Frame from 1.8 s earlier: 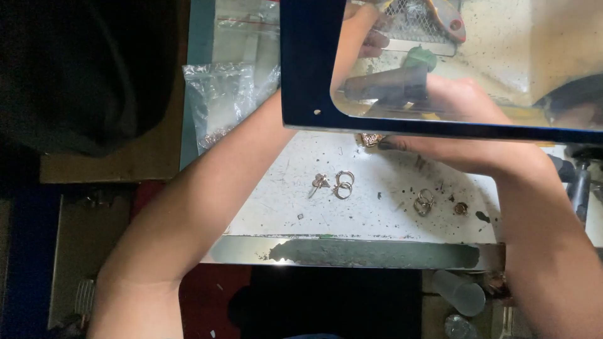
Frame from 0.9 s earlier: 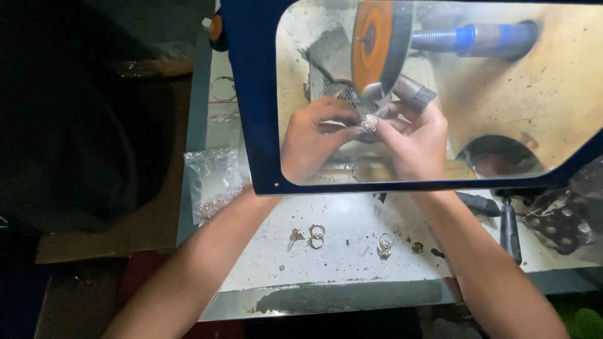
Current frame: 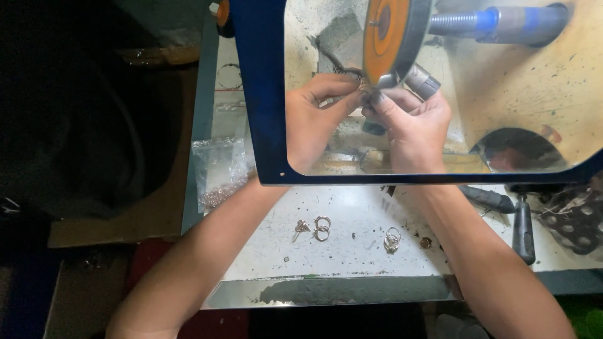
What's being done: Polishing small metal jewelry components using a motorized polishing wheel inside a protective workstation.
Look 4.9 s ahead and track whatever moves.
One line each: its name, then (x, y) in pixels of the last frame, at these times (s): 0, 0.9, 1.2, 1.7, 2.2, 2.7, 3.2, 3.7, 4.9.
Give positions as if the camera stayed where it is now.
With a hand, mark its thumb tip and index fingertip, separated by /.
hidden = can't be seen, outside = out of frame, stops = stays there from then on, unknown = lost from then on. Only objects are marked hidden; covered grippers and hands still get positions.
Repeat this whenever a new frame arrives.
right hand: (372, 93)/(400, 68) (370, 97)/(389, 75) (370, 87)/(395, 66) (374, 94)/(392, 73) (367, 85)/(405, 60) (368, 106)/(420, 88) (373, 98)/(418, 76) (363, 104)/(418, 73) (369, 100)/(419, 74)

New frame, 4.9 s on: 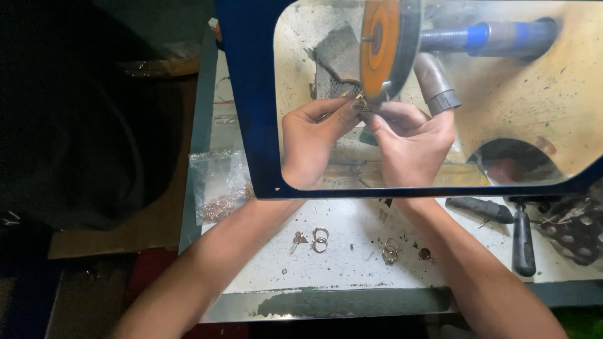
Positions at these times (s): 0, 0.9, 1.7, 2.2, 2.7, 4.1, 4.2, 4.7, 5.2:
gold ring with round face: (361, 103) (360, 110) (360, 100) (360, 102) (374, 109) (367, 108) stops
left hand: (362, 102)/(356, 96) (360, 115)/(352, 99) (368, 107)/(360, 97) (363, 104)/(356, 93) (370, 111)/(367, 101) (362, 112)/(358, 100) (363, 111)/(358, 99) (367, 112)/(361, 101) (373, 110)/(367, 97)
right hand: (365, 114)/(414, 89) (360, 123)/(406, 110) (362, 102)/(396, 72) (366, 109)/(410, 81) (368, 112)/(406, 81) (368, 115)/(393, 112) (370, 113)/(380, 112) (376, 107)/(369, 107) (375, 107)/(376, 108)

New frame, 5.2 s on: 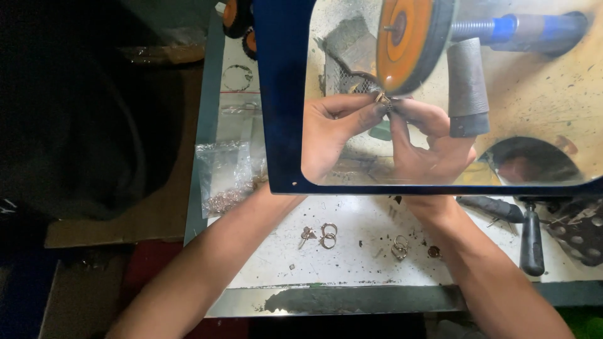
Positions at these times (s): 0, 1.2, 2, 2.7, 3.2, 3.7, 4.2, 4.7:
left hand: (393, 102)/(385, 89) (384, 123)/(377, 100) (396, 121)/(384, 96) (389, 110)/(380, 89) (385, 117)/(381, 99) (381, 117)/(379, 96) (384, 109)/(380, 93) (385, 109)/(376, 88)
right hand: (392, 100)/(394, 101) (389, 116)/(397, 111) (394, 112)/(424, 89) (382, 100)/(434, 78) (389, 105)/(436, 93) (386, 110)/(430, 94) (375, 118)/(427, 79) (378, 109)/(432, 67)

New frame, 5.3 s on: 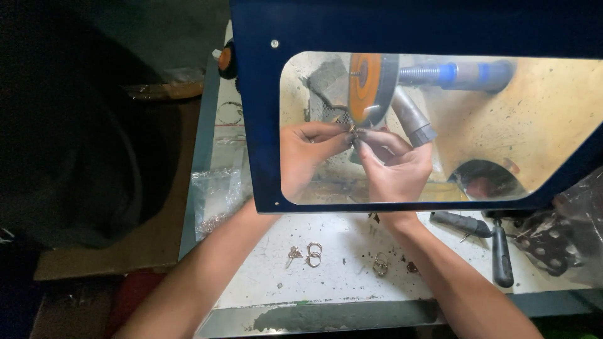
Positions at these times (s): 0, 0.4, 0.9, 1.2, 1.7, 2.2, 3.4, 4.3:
left hand: (359, 137)/(350, 124) (360, 140)/(350, 126) (354, 148)/(347, 127) (349, 145)/(350, 125) (351, 133)/(340, 121) (349, 130)/(346, 125) (352, 126)/(343, 123) (354, 140)/(353, 136)
right hand: (353, 142)/(394, 119) (353, 144)/(389, 128) (364, 148)/(404, 128) (349, 152)/(396, 111) (348, 145)/(391, 114) (355, 140)/(393, 112) (349, 133)/(387, 105) (359, 146)/(397, 122)

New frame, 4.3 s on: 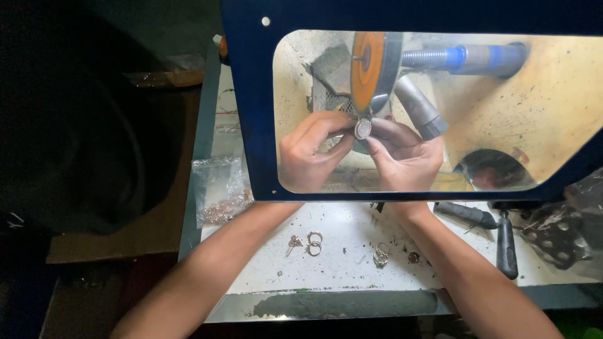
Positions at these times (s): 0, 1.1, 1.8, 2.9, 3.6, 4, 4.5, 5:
gold ring with round face: (363, 128) (353, 114) (354, 114) (352, 117) (362, 121) stops
left hand: (357, 127)/(355, 122) (351, 112)/(348, 111) (353, 111)/(350, 112) (353, 115)/(348, 109) (359, 121)/(350, 120) (359, 121)/(348, 120) (360, 123)/(348, 121) (364, 124)/(352, 124)
right hand: (362, 133)/(402, 109) (349, 122)/(389, 92) (354, 118)/(392, 90) (343, 114)/(398, 85) (366, 123)/(398, 102) (374, 113)/(401, 92) (376, 112)/(396, 98) (373, 112)/(397, 98)

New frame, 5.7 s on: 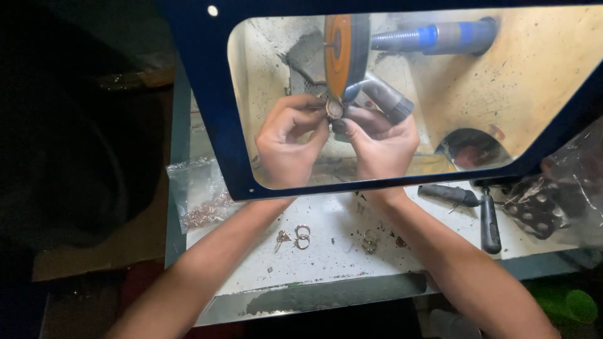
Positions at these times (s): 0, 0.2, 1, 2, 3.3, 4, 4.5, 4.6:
left hand: (330, 116)/(327, 115) (337, 122)/(332, 131) (329, 106)/(327, 106) (334, 114)/(327, 109) (332, 108)/(311, 85) (332, 111)/(317, 91) (340, 131)/(326, 96) (339, 129)/(324, 98)
right hand: (331, 112)/(370, 87) (332, 114)/(375, 90) (333, 108)/(369, 84) (340, 113)/(376, 89) (331, 107)/(359, 75) (336, 103)/(353, 79) (346, 110)/(366, 76) (343, 111)/(363, 77)

